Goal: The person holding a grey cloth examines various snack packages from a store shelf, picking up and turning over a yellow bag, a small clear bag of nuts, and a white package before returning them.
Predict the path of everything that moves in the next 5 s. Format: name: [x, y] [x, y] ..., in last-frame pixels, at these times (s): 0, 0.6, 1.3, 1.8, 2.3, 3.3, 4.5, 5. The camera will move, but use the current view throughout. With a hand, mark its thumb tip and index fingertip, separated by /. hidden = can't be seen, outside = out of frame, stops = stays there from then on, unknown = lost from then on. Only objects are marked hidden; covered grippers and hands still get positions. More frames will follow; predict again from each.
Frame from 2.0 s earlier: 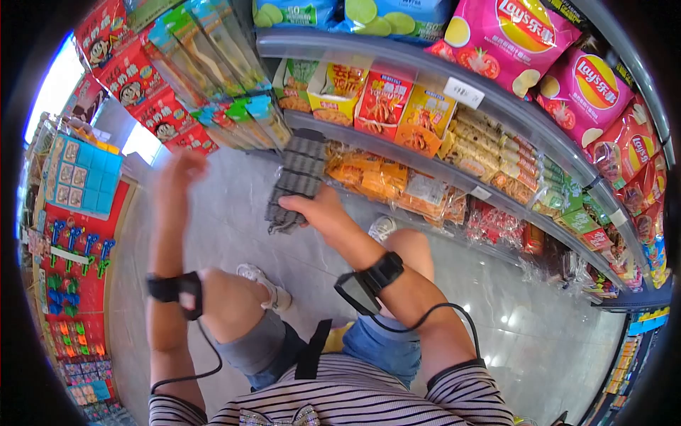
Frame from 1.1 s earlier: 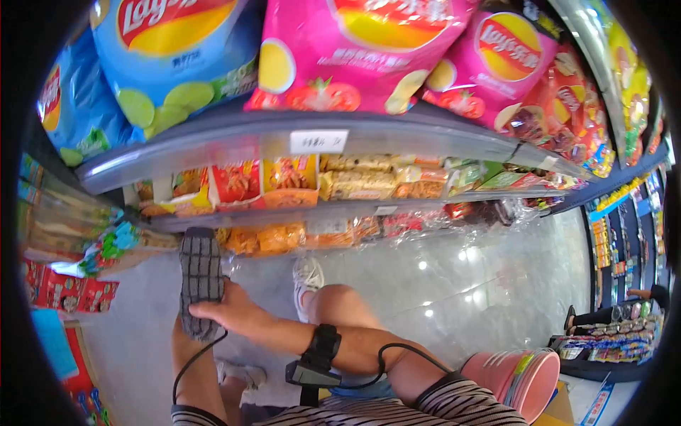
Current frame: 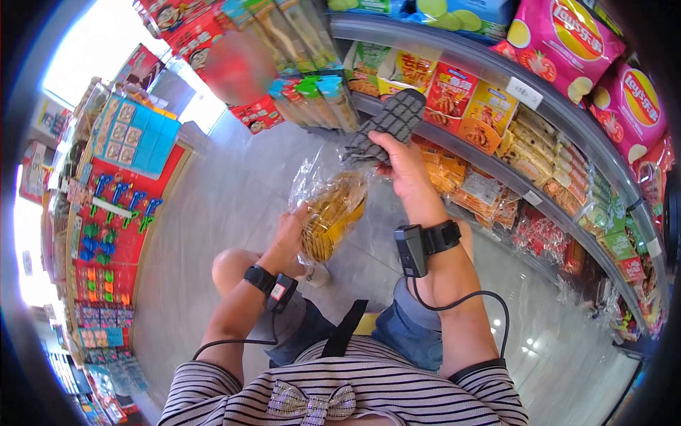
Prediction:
grey checked cloth: [386, 128] [379, 148] [368, 153] [362, 153] [359, 162] stops
left hand: [306, 203]/[314, 204] [299, 230]/[300, 233] [332, 258]/[331, 240] [336, 256]/[336, 241] [337, 256]/[335, 242] [336, 254]/[335, 239] [334, 250]/[333, 230] [334, 250]/[327, 222]
right hand: [374, 133]/[377, 134] [367, 155]/[375, 152] [358, 161]/[365, 160] [351, 163]/[358, 162] [352, 166]/[359, 163] stops

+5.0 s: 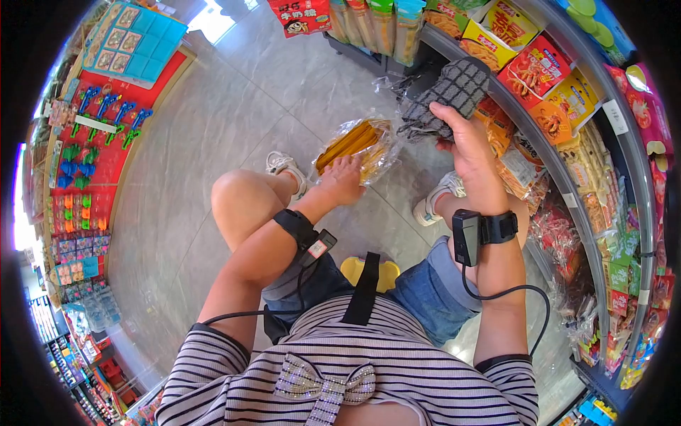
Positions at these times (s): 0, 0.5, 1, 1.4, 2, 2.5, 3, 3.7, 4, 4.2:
grey checked cloth: [446, 99] [447, 99] [448, 99] [448, 99] [447, 99] [448, 100] [450, 94] [383, 79] [374, 72] [377, 77]
clear bag of yellow snack packets: [356, 150] [356, 147] [357, 149] [356, 149] [355, 150] [356, 149] [351, 144] [386, 144] [384, 141] [382, 138]
left hand: [362, 190]/[359, 156] [358, 190]/[355, 152] [356, 191]/[355, 153] [356, 188]/[355, 153] [353, 185]/[355, 157] [329, 146]/[333, 130] [301, 139]/[300, 135] [336, 135]/[335, 127] [328, 134]/[329, 120] [332, 133]/[332, 114]

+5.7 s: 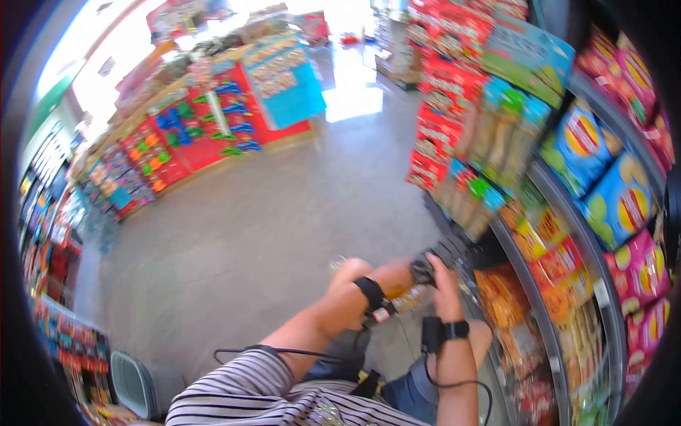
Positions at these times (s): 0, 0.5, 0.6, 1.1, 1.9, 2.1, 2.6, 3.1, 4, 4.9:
grey checked cloth: [431, 264] [439, 277] [436, 286] [437, 287] [433, 287] [439, 285] [445, 290] [474, 268] [467, 270] [440, 319]
clear bag of yellow snack packets: [402, 293] [402, 279] [401, 280] [401, 282] [402, 283] [404, 281] [402, 283] [418, 281] [412, 277] [413, 285]
left hand: [415, 282]/[415, 275] [416, 310]/[419, 292] [414, 314]/[419, 289] [407, 309]/[411, 305] [415, 325]/[427, 315] [419, 322]/[431, 311] [422, 309]/[425, 306] [405, 282]/[405, 282] [399, 277]/[399, 255] [413, 314]/[406, 300]
right hand: [433, 256]/[432, 254] [431, 277]/[437, 281] [431, 284]/[431, 286] [444, 288]/[430, 289] [432, 280]/[427, 281] [436, 279]/[431, 281] [448, 280]/[439, 281] [480, 258]/[472, 258] [471, 262]/[467, 261] [453, 320]/[442, 310]

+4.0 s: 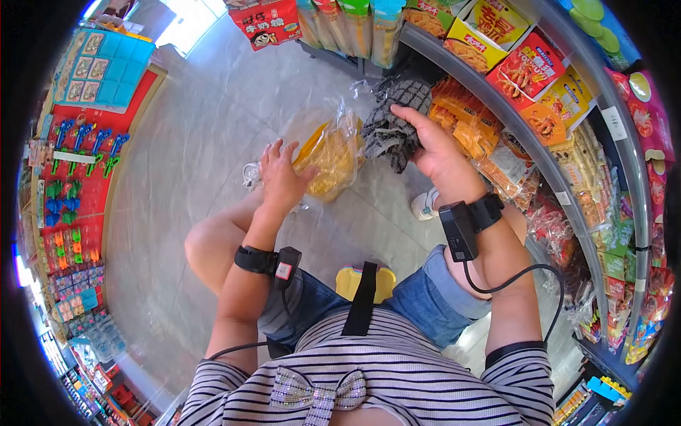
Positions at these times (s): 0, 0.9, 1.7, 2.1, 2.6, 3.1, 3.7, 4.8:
grey checked cloth: [396, 119] [394, 200] [459, 234] [458, 236] [457, 239] [441, 203] [379, 142] [410, 167]
clear bag of yellow snack packets: [328, 160] [340, 163] [360, 179] [357, 179] [355, 178] [347, 169] [302, 160] [330, 160]
left hand: [312, 169]/[294, 143] [356, 204]/[341, 188] [352, 213]/[339, 188] [368, 240]/[360, 203] [352, 206]/[350, 203] [295, 155]/[293, 157] [335, 196]/[334, 195] [341, 199]/[349, 179]
right hand: [395, 106]/[389, 106] [413, 196]/[390, 185] [477, 227]/[460, 219] unknown

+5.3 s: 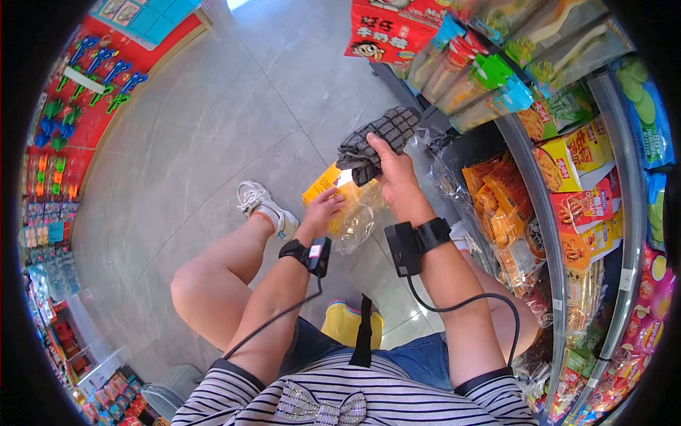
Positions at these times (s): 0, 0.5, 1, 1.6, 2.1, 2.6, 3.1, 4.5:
grey checked cloth: [376, 144] [342, 156] [449, 190] [482, 208] [466, 201] [440, 182] [389, 182] [418, 211]
clear bag of yellow snack packets: [343, 199] [332, 205] [351, 194] [357, 184] [355, 181] [349, 189] stops
left hand: [335, 194]/[339, 191] [366, 233]/[329, 206] [289, 193]/[276, 194] [377, 206]/[385, 192] [377, 175]/[359, 155] [314, 163]/[313, 162] [248, 284]/[234, 275] [238, 300]/[229, 286]
right hand: [370, 136]/[369, 136] [332, 148]/[333, 144] [445, 199]/[440, 180] [491, 211]/[480, 193] [470, 218]/[460, 204] [452, 196]/[435, 182] [385, 180]/[382, 168] [414, 196]/[406, 199]

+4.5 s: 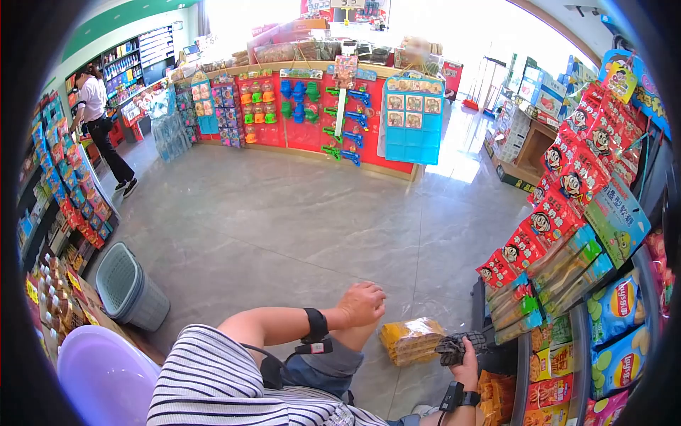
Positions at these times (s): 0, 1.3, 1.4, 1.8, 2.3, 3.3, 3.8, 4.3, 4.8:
grey checked cloth: [461, 347] [459, 344] [458, 346] [459, 347] [458, 346] [449, 363] [456, 343] [454, 339] hidden
left hand: [382, 306]/[382, 299] [384, 306]/[384, 300] [383, 306]/[383, 300] [383, 306]/[383, 299] [383, 305]/[382, 300] [376, 302]/[371, 299] [364, 301]/[359, 298] [363, 300]/[358, 298] unknown
right hand: [465, 338]/[460, 338] [462, 336]/[456, 336] [462, 335]/[457, 335] [464, 338]/[458, 337] [463, 337]/[458, 337] [461, 354]/[455, 352] [464, 339]/[456, 343] [462, 340]/[453, 340] unknown

